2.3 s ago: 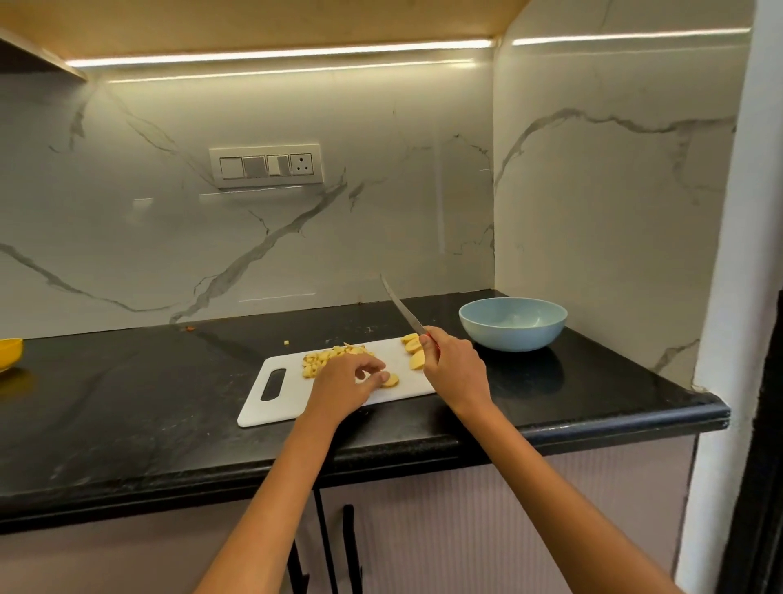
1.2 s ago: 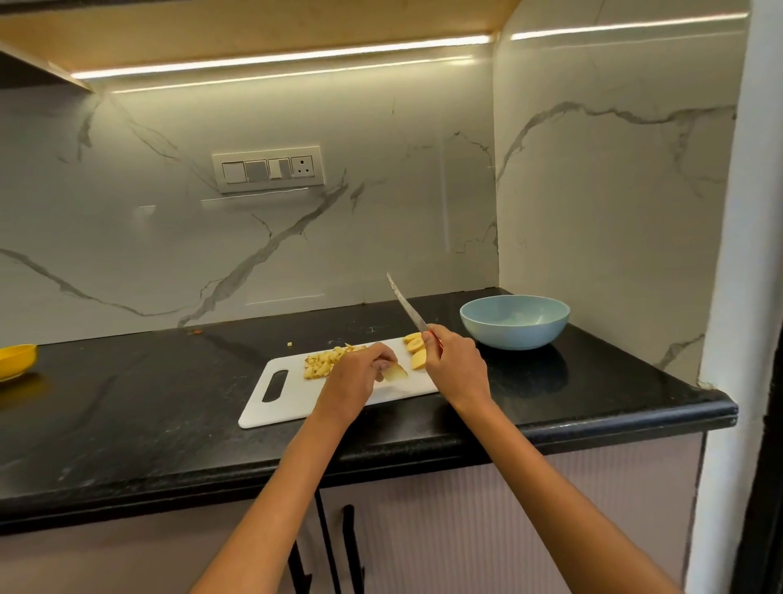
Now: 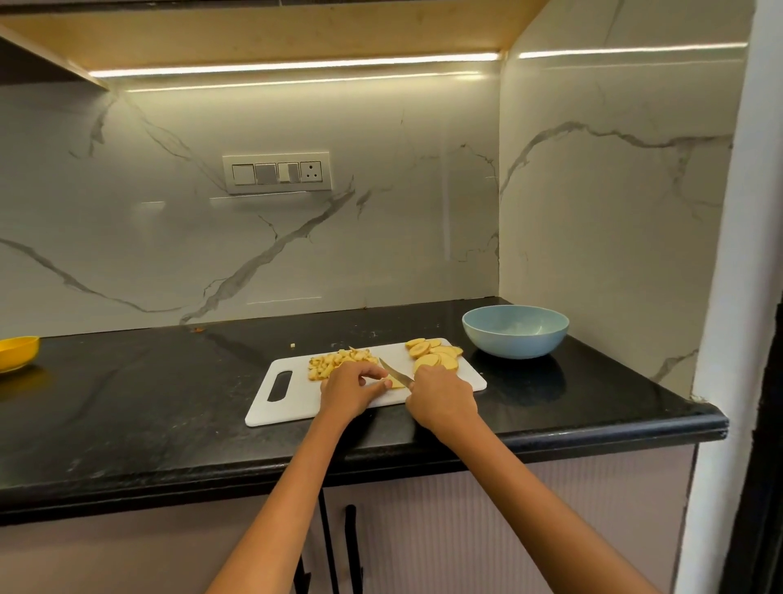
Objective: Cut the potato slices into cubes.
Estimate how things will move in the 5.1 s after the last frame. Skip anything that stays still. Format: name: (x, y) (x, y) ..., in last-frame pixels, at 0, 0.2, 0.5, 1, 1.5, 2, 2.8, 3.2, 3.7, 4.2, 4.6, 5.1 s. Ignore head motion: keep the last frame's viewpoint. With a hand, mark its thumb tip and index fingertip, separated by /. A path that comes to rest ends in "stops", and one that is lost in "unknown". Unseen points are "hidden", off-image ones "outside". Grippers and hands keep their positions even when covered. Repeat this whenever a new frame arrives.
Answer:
kitchen knife: (404, 380) (405, 381) (403, 381) (405, 385) (407, 388) (401, 392) (420, 350) (418, 351) (428, 383) (416, 380) (416, 387) (407, 385)
left hand: (391, 379)/(391, 374) (388, 381)/(389, 376) (390, 380)/(389, 377) (388, 379)/(388, 375) (383, 380)/(383, 376) (384, 378)/(386, 378) (380, 382)/(407, 374) (387, 383)/(400, 375) (401, 383)/(392, 377) (391, 380)/(388, 375) (398, 380)/(397, 378) (395, 380)/(395, 381)
right hand: (413, 387)/(416, 380) (413, 388)/(417, 381) (412, 392)/(414, 382) (413, 398)/(411, 389) (411, 404)/(415, 393) (410, 403)/(407, 393) (430, 363)/(430, 353) (428, 365)/(429, 355) (437, 397)/(438, 389) (424, 396)/(426, 387) (421, 405)/(423, 393) (419, 404)/(416, 397)

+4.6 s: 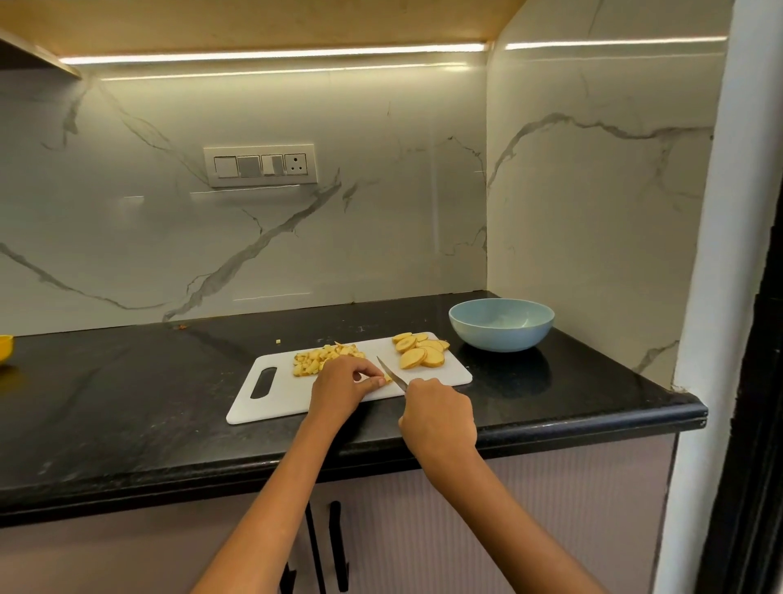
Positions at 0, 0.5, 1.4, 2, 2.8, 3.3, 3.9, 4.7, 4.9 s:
kitchen knife: (400, 382) (391, 380) (396, 384) (390, 383) (394, 312) (394, 294) (401, 293) (411, 289) (413, 290)
round potato slice: (385, 380) (383, 379) (383, 378) (385, 378) (386, 371) (365, 355) hidden hidden hidden
left hand: (383, 376)/(383, 373) (380, 375)/(381, 376) (373, 372)/(372, 371) (371, 372)/(374, 372) (408, 374)/(403, 371) (382, 349)/(386, 348) (348, 352)/(352, 344) (376, 348)/(367, 345) (373, 341)/(366, 342)
right hand: (405, 401)/(408, 388) (403, 399)/(401, 392) (404, 401)/(407, 389) (406, 398)/(404, 391) (402, 321)/(404, 299) (400, 303)/(405, 284) (407, 301)/(413, 283) (415, 298)/(421, 282) (417, 298)/(422, 284)

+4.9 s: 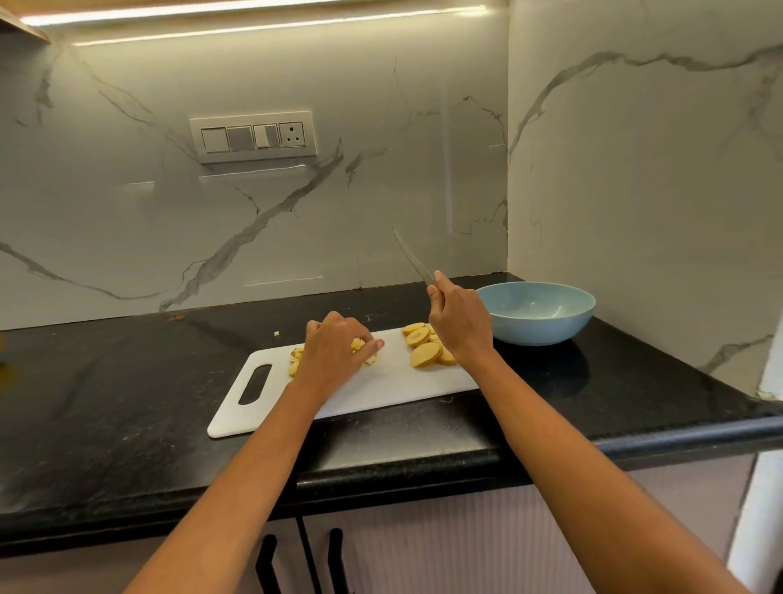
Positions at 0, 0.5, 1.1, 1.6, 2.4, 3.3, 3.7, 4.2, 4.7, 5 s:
kitchen knife: (426, 274) (426, 270) (420, 295) (424, 309) (432, 303) (409, 338) (417, 357) (413, 367) (415, 375) (414, 367)
oval potato slice: (425, 354) (422, 352) (407, 323) (408, 320) (403, 373) stops
left hand: (379, 334)/(372, 335) (427, 360)/(425, 335) (415, 332)/(400, 313) (417, 325)/(398, 311) (396, 378)/(417, 358) (407, 369)/(388, 353) (399, 367)/(392, 358) stops
right hand: (430, 283)/(436, 267) (432, 280)/(437, 264) (429, 299)/(426, 306) (431, 311)/(432, 317) (438, 307)/(440, 313) (421, 344)/(419, 342) (425, 363)/(432, 369) (424, 375)/(428, 376) (422, 396)/(421, 382) (423, 384)/(423, 371)

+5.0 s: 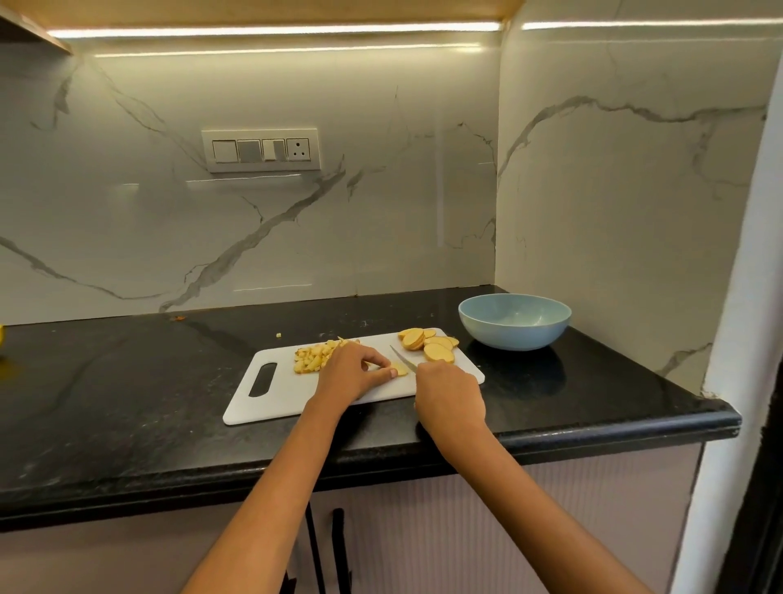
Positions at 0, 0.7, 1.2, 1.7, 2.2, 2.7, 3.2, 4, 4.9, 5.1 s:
kitchen knife: (411, 365) (410, 373) (409, 376) (413, 368) (408, 374) (403, 374) (419, 363) (425, 369) (435, 366) (427, 379)
left hand: (394, 367)/(389, 363) (385, 365)/(388, 362) (385, 363)/(386, 361) (377, 361)/(382, 359) (383, 365)/(388, 362) (384, 364)/(383, 362) (385, 360)/(386, 360) (385, 363)/(390, 354) (377, 362)/(388, 349) (382, 368)/(383, 347)
right hand: (420, 380)/(418, 369) (418, 384)/(422, 381) (421, 388)/(420, 383) (421, 379)/(426, 386) (416, 385)/(419, 383) (414, 383)/(411, 378) (428, 380)/(429, 383) (434, 377)/(442, 385) (443, 382)/(449, 385) (434, 397)/(437, 390)

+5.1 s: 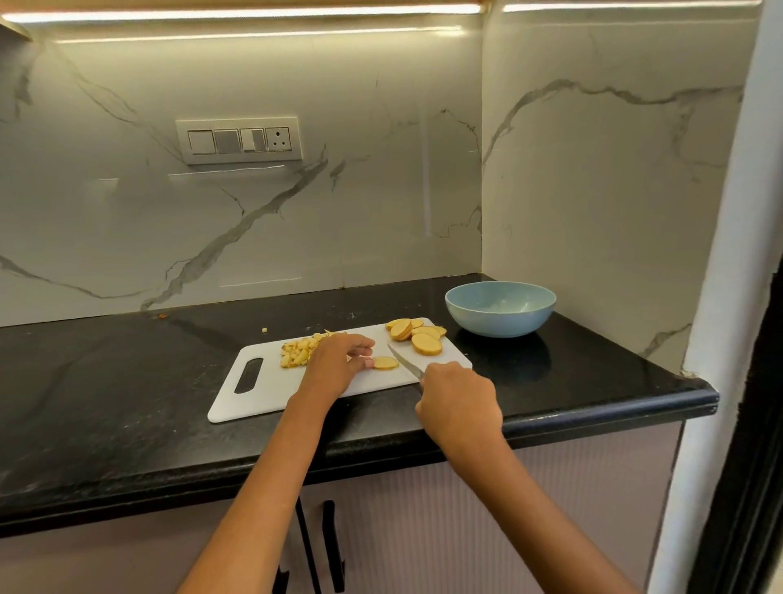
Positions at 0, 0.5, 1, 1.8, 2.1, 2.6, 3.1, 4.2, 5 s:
kitchen knife: (414, 369) (392, 360) (395, 364) (379, 359) (384, 365) (378, 367) (370, 363) (363, 364) (400, 358)
left hand: (369, 359)/(370, 339) (372, 363)/(364, 340) (372, 364)/(365, 342) (374, 357)/(371, 351) (373, 356)/(369, 352) (365, 357)/(367, 352) (365, 356)/(365, 350) (358, 354)/(359, 353) (342, 340)/(345, 336)
right hand: (421, 386)/(424, 379) (399, 381)/(403, 370) (401, 385)/(406, 374) (387, 377)/(386, 363) (387, 390)/(387, 368) (383, 389)/(388, 378) (376, 383)/(374, 366) (374, 380)/(373, 371) (405, 384)/(407, 370)

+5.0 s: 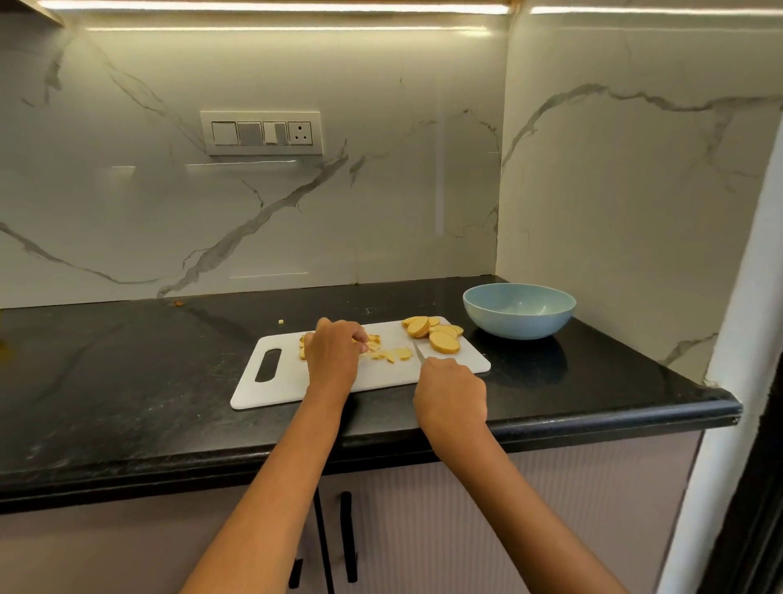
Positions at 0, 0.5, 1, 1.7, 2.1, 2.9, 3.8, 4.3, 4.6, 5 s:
kitchen knife: (421, 355) (410, 352) (428, 308) (434, 271) (436, 267) (440, 267) (429, 340) (424, 359) (419, 359) (427, 357)
oval potato slice: (394, 354) (367, 358) hidden hidden hidden hidden hidden hidden hidden hidden
small potato slice: (418, 327) (418, 327) (418, 327) (418, 327) (418, 327) (414, 323) (411, 359) stops
left hand: (361, 335)/(364, 331) (370, 347)/(367, 339) (355, 340)/(365, 331) (350, 303)/(355, 293) (350, 305)/(351, 292) (422, 333)/(419, 310) (406, 356)/(403, 345) stops
right hand: (425, 380)/(427, 367) (415, 365)/(419, 364) (436, 316)/(440, 291) (442, 283)/(449, 262) (441, 276)/(448, 257) (447, 274)/(453, 256) (440, 357)/(437, 353) (432, 374)/(435, 368) stops

